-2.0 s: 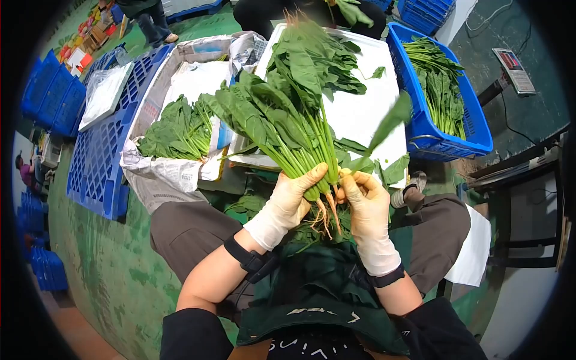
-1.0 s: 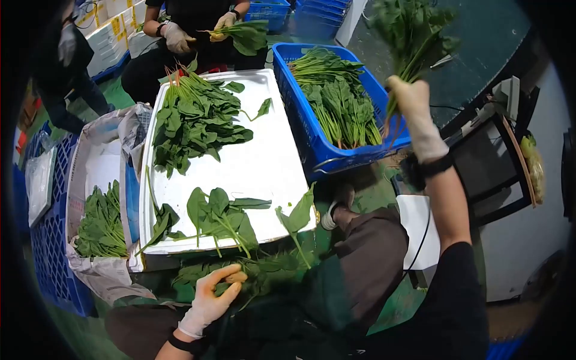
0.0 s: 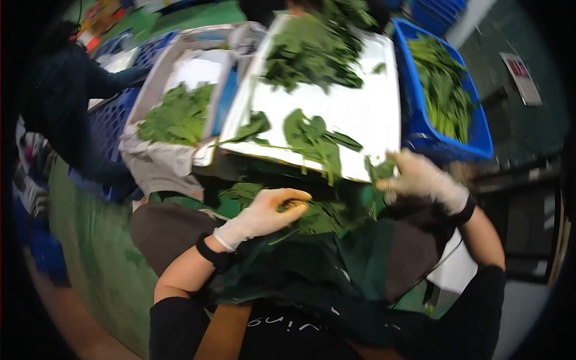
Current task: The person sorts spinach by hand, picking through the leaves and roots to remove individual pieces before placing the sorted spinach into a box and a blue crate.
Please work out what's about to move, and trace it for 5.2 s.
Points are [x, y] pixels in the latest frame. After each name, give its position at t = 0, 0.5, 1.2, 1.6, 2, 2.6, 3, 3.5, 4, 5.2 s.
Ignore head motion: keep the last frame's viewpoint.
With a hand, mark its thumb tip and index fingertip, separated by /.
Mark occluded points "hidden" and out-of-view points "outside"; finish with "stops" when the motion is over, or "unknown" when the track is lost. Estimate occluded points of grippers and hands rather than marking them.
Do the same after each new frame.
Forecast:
large pile of untrimmed spinach: [177, 117] [177, 117] [167, 124] [160, 121] [161, 119] [153, 120] [149, 120] [152, 116] [149, 112] [321, 97]
left hand: [304, 210]/[307, 197] [99, 143]/[107, 132] [128, 145]/[132, 145] [133, 136]/[140, 134] [139, 129]/[145, 126] [145, 131]/[150, 132] [147, 127]/[152, 128] [147, 127]/[153, 132] [158, 120]/[162, 122] [292, 151]/[289, 144]
right hand: [386, 180]/[393, 159] [343, 198]/[342, 163] [185, 119]/[204, 122] [175, 134]/[191, 135] [182, 140]/[191, 146] [167, 145]/[170, 151] [160, 142]/[163, 147] [167, 131]/[170, 134] [160, 121]/[160, 127] [356, 130]/[368, 132]

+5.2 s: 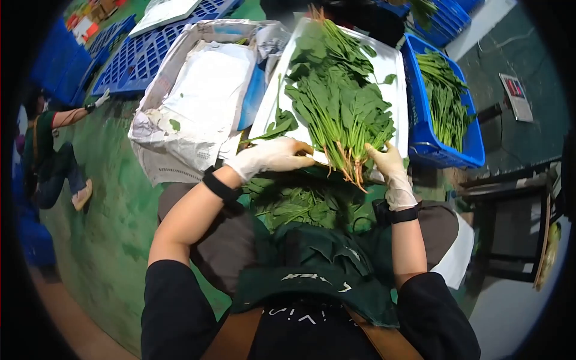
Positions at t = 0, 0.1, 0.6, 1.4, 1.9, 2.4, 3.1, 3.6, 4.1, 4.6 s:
small gathered spinach bunch: hidden hidden hidden [316, 131] [321, 125] [313, 124] [313, 123] [316, 118] [314, 116] [312, 114]
left hand: [312, 162]/[308, 153] [308, 152]/[303, 145] [322, 161]/[318, 155] [326, 159]/[324, 164] [327, 154]/[335, 154] [321, 154]/[326, 151] [326, 166]/[325, 152] [331, 169]/[326, 154] unknown
right hand: [366, 145]/[376, 146] [377, 147]/[388, 141] [347, 137]/[359, 132] [355, 141]/[360, 144] [343, 164]/[343, 165] [475, 234]/[489, 197] [518, 213]/[499, 242] unknown

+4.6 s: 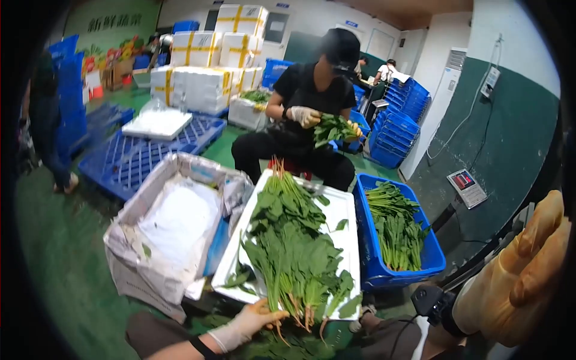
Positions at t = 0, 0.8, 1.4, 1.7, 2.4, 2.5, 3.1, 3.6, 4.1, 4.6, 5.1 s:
small gathered spinach bunch: [268, 270] [267, 274] [259, 286] [201, 251] [243, 276] [246, 277] [253, 266] [247, 274] [236, 274] [224, 266] [246, 274]
left hand: [282, 314]/[279, 304] [279, 309]/[268, 293] [267, 303]/[273, 309] [228, 270]/[233, 270] [262, 292]/[267, 294] [266, 294]/[270, 294] [265, 296]/[277, 291] [258, 294]/[271, 290] [247, 286]/[257, 281] [243, 282]/[245, 279] [269, 301]/[268, 298]
right hand: [537, 265]/[518, 291] [278, 301]/[286, 290] [271, 309]/[274, 310] [263, 325]/[270, 328] [281, 293]/[287, 296] [274, 301]/[281, 302] [270, 305]/[272, 304] [266, 312]/[273, 307] [273, 307]/[271, 309] [284, 319]/[301, 312] [280, 311]/[281, 309]

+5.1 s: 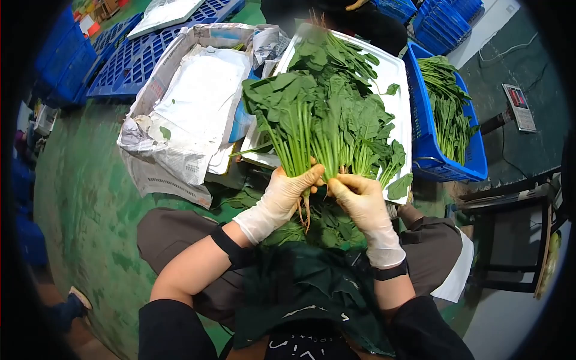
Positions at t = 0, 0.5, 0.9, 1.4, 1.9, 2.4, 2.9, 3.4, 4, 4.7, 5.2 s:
small gathered spinach bunch: [286, 128] [275, 125] [263, 127] [274, 104] [281, 140] [253, 121] [242, 123] [270, 129] [275, 123] [273, 125] [272, 130]
left hand: [317, 166]/[314, 163] [312, 161]/[310, 153] [297, 149]/[297, 148] [304, 152]/[303, 145] [310, 171]/[314, 168] [280, 139]/[283, 132] [271, 134]/[275, 137] [297, 158]/[296, 153] [299, 159]/[306, 146] [302, 162]/[306, 150] [296, 157]/[300, 148]
right hand: [331, 182]/[330, 180] [322, 173]/[322, 171] [323, 177]/[314, 177] [314, 169]/[318, 165] [317, 180]/[306, 192] [321, 185]/[316, 188] [292, 159]/[315, 161] [305, 169]/[307, 168] [317, 181]/[318, 184] [309, 176]/[316, 167] [312, 174]/[315, 171]

